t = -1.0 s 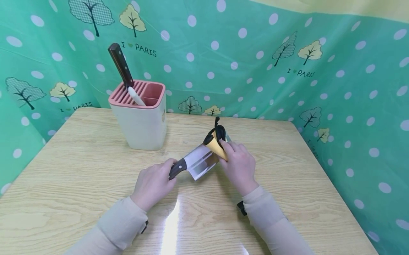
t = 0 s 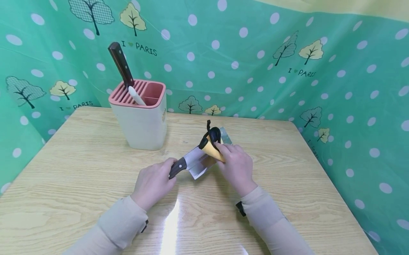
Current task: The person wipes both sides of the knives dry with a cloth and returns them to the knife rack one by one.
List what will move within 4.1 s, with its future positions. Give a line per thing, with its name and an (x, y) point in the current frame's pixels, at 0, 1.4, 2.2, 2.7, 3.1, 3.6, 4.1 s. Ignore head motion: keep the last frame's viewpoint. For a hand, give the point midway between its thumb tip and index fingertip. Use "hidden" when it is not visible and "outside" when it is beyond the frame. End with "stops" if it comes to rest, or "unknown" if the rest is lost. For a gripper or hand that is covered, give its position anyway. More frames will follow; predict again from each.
yellow cloth with black trim: (213, 150) (206, 154) (201, 157) (199, 159) (197, 160) stops
right hand: (213, 151) (207, 156) (201, 159) (198, 160) (193, 163) stops

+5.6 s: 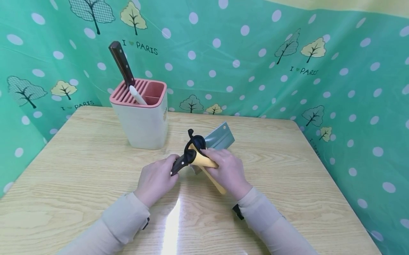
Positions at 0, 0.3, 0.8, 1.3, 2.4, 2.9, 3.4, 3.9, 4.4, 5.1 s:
yellow cloth with black trim: (203, 159) (205, 158) (208, 155) (212, 153) (222, 148) (227, 146) (233, 144) (240, 144) (242, 146) (241, 143)
left hand: (174, 168) (174, 169) (173, 169) (173, 169) (169, 172) (168, 172) (167, 173) (165, 172) (166, 172) (170, 172)
right hand: (199, 158) (201, 157) (205, 154) (209, 150) (219, 144) (224, 141) (229, 138) (239, 136) (240, 137) (243, 132)

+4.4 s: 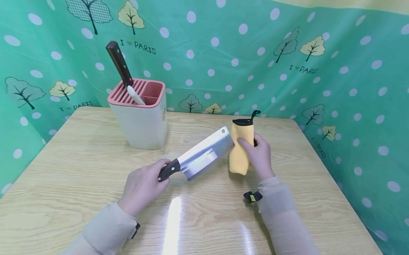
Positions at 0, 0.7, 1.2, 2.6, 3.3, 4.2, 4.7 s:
steel cleaver with dark handle: (198, 158) (202, 155) (203, 156) (210, 158) (212, 157) (215, 156) (216, 155)
yellow cloth with black trim: (241, 146) (240, 143) (239, 144) (227, 151) (222, 155) (214, 162) (212, 164)
left hand: (165, 172) (169, 172) (171, 171) (176, 175) (178, 174) (181, 174) (181, 176)
right hand: (239, 136) (242, 131) (246, 129) (234, 134) (229, 138) (222, 142) (220, 144)

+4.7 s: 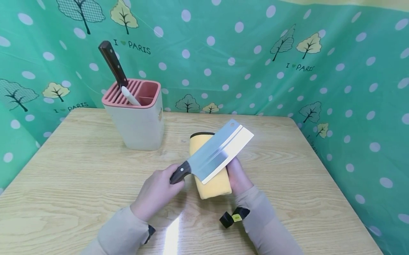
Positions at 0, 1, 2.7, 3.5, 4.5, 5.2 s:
steel cleaver with dark handle: (213, 157) (214, 157) (209, 160) (204, 161) stops
yellow cloth with black trim: (210, 165) (208, 167) hidden (215, 161) (226, 154) (233, 150)
left hand: (179, 179) (181, 178) (173, 184) (171, 183) (168, 181) (168, 180)

